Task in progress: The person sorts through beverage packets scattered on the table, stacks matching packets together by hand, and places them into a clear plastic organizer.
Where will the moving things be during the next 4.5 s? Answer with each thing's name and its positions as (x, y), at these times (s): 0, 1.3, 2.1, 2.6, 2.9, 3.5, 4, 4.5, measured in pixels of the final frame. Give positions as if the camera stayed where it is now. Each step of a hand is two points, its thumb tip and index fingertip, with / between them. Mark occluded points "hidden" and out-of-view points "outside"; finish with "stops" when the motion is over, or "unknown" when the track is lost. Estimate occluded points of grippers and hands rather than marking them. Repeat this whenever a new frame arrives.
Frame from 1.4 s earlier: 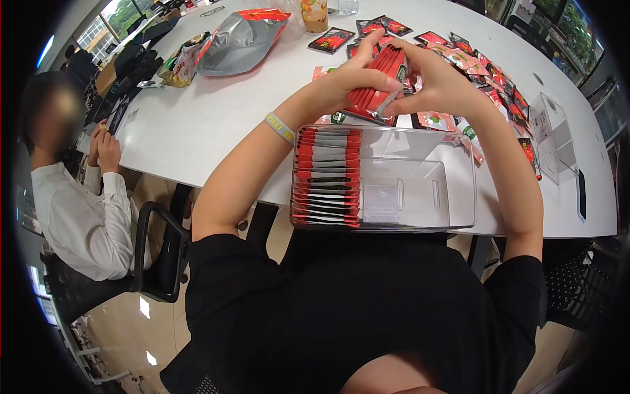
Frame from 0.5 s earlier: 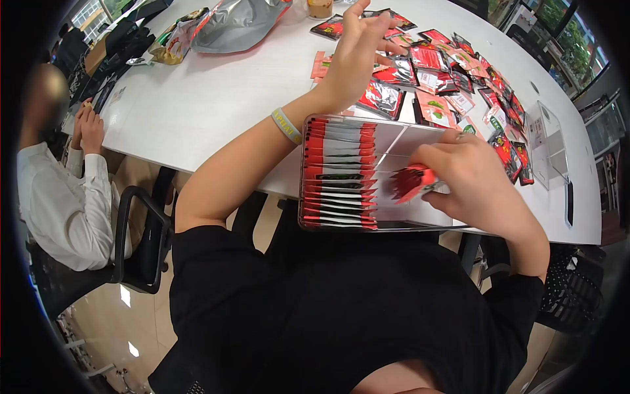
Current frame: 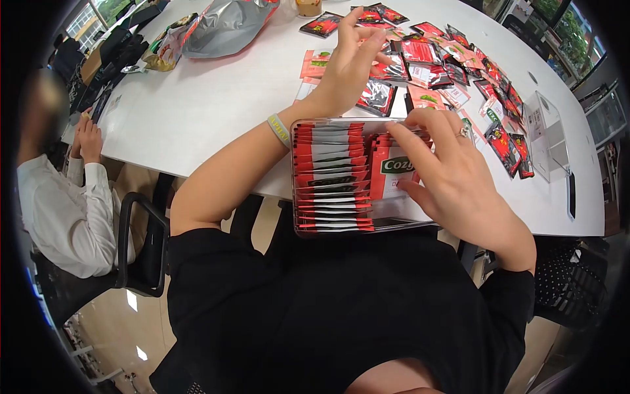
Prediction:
clear plastic organizer: (382, 177) (387, 172) (395, 173) stops
small stack of Cozy tea packets: (393, 167) (381, 149) stops
thick stack of pink Cozy tea packets: hidden hidden hidden hidden hidden hidden (388, 48) (358, 40)
pink and white Cozy tea packet: hidden hidden hidden hidden (365, 57) (332, 50) stops
left hand: (378, 33)/(361, 12) (382, 41)/(358, 23) (377, 81)/(361, 50) (367, 80)/(344, 46) (367, 74)/(363, 52) (384, 87)/(375, 62) (401, 64)/(395, 39) (366, 39)/(373, 45)
right hand: (419, 176)/(402, 130) (391, 164)/(362, 92) (432, 79)/(428, 54) (439, 88)/(452, 66) (427, 88)/(425, 73) (421, 84)/(424, 79) (413, 67)/(398, 67) (417, 69)/(412, 59)

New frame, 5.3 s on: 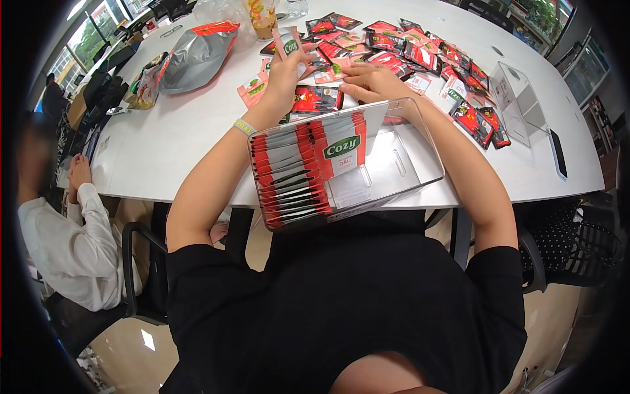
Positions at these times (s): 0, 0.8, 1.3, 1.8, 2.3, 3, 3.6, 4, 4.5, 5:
thick stack of pink Cozy tea packets: (287, 44) (298, 47) (329, 68) (329, 74) (333, 73) (335, 75) (347, 80) (345, 83) stops
pink and white Cozy tea packet: hidden hidden hidden (433, 119) (433, 119) (433, 119) (433, 119) (433, 119) (421, 108) hidden
pink Cozy tea packet: hidden hidden hidden (384, 102) (384, 102) (383, 99) (370, 78) hidden hidden hidden
left hand: (306, 51)/(301, 40) (309, 51)/(319, 50) (339, 58)/(336, 41) (342, 68)/(336, 45) (344, 71)/(337, 42) (352, 85)/(344, 64) (363, 99)/(360, 52) (363, 101)/(363, 52) (365, 106)/(355, 64) (360, 95)/(349, 47)
right hand: (345, 90)/(345, 81) (352, 78)/(356, 74) (369, 73)/(362, 68) (406, 81)/(404, 80) (400, 75)/(407, 85) (395, 99)/(387, 108) (388, 86)/(377, 85) (377, 81)/(373, 76) (425, 112)/(416, 94) (372, 68)/(354, 76)

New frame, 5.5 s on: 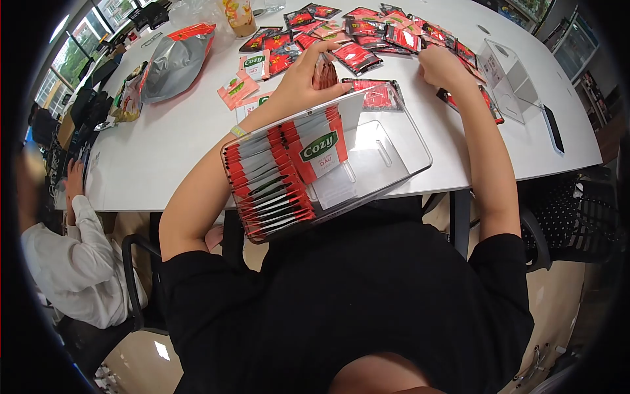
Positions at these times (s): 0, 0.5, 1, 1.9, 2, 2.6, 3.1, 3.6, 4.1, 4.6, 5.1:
thick stack of pink Cozy tea packets: (325, 73) (326, 74) (319, 64) (233, 34) (232, 35) (257, 46) (269, 59) (214, 39) (212, 48) (249, 39) (260, 39)
pink and white Cozy tea packet: (253, 106) (253, 106) (253, 106) (253, 106) (253, 106) (293, 78) (280, 52) hidden hidden hidden hidden
pink strawberry tea packet: (237, 89) (237, 89) (237, 89) (237, 89) (237, 89) (237, 89) (237, 89) (237, 89) (256, 30) (268, 23) hidden
pink and white Cozy tea packet: (429, 71) (403, 55) hidden hidden hidden hidden hidden hidden hidden hidden hidden
left hand: (348, 90)/(336, 46) (350, 91)/(337, 35) (339, 76)/(324, 20) (241, 24)/(222, 15) (237, 24)/(218, 18) (264, 37)/(249, 28) (262, 31)/(287, 34) (193, 19)/(208, 13) (197, 31)/(212, 31) (260, 31)/(235, 11) (277, 42)/(249, 6)
right hand: (431, 75)/(429, 68) (399, 54)/(389, 51) (365, 25)/(336, 48) (299, 79)/(287, 70) (285, 105)/(272, 92) (311, 88)/(315, 76) (307, 70)/(293, 55) (282, 84)/(265, 69) (289, 58)/(277, 42) (302, 26)/(284, 29) (297, 36)/(294, 52)

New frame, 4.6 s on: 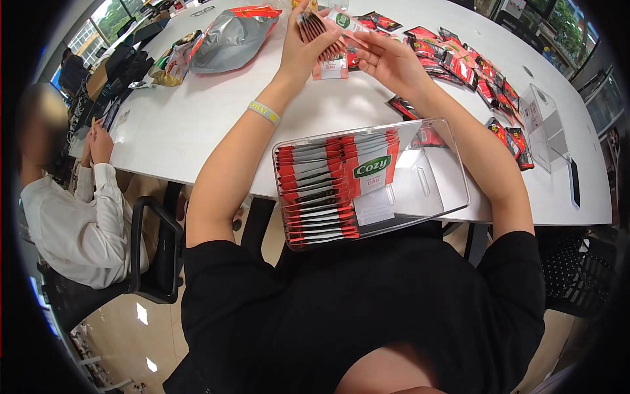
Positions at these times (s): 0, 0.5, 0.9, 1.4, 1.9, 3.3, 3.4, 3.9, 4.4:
thick stack of pink Cozy tea packets: (320, 34) (332, 37) (307, 44) (299, 48) (302, 49) (360, 69) (363, 66) (370, 62) (359, 53)
left hand: (334, 30)/(309, 3) (348, 45)/(327, 2) (319, 43)/(305, 14) (301, 31)/(291, 17) (307, 35)/(305, 24) (377, 57)/(375, 47) (378, 54)/(372, 43) (377, 49)/(353, 31) (367, 49)/(373, 39)
right hand: (375, 36)/(355, 33) (369, 44)/(362, 59) (338, 97)/(340, 82) (340, 107)/(340, 92) (354, 82)/(350, 73) (346, 99)/(377, 28) (346, 100)/(381, 26) (351, 90)/(388, 17) (350, 95)/outside

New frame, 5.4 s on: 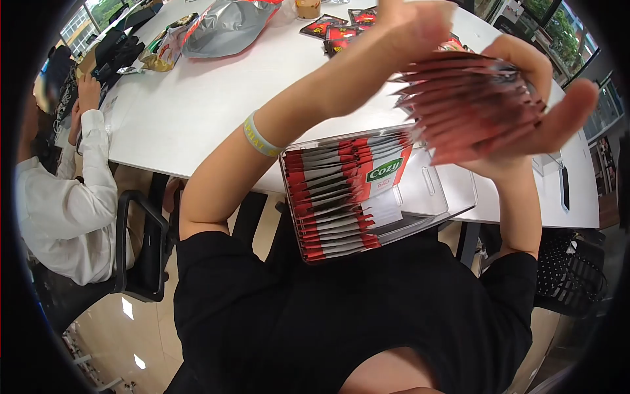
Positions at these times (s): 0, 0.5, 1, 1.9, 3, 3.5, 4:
thick stack of pink Cozy tea packets: (468, 106) (460, 111) (494, 182) (414, 203) (407, 213) (402, 213) (398, 216)
left hand: (441, 3)/outside (422, 21)/(442, 22) outside/(455, 36) (394, 7)/(409, 40) (419, 43)/(414, 57) (417, 50)/(407, 63) (419, 55)/(404, 68)
right hand: (429, 128)/(541, 45) (480, 117)/(496, 41) (601, 195)/(513, 123) (441, 262)/(421, 105) (473, 213)/(436, 168) (479, 222)/(493, 127) (437, 303)/(468, 150)

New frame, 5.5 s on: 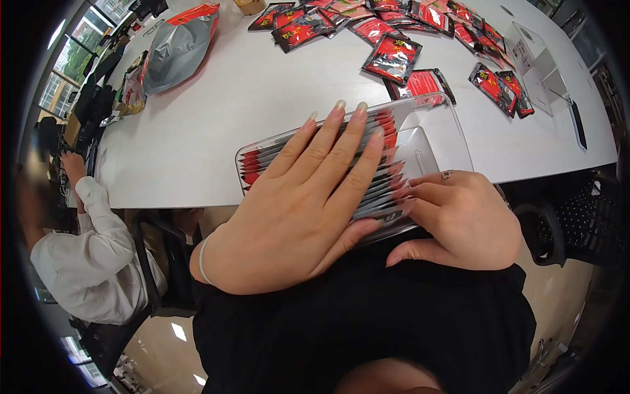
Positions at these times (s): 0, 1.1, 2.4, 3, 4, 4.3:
clear plastic organizer: (356, 172) (362, 140) stops
thick stack of pink Cozy tea packets: (382, 192) (371, 158) stops
pink Cozy tea packet: hidden hidden outside (330, 12) (307, 11) (310, 14)
left hand: (366, 230)/(373, 139) (368, 178)/(378, 89) (287, 81)/(251, 55) (343, 18)/(341, 3) (309, 7)/(324, 6) outside/(331, 7)
right hand: (398, 259)/(427, 219) (414, 206)/(436, 178) outside (350, 11)/(346, 18) (404, 7)/(407, 3) (399, 11)/outside

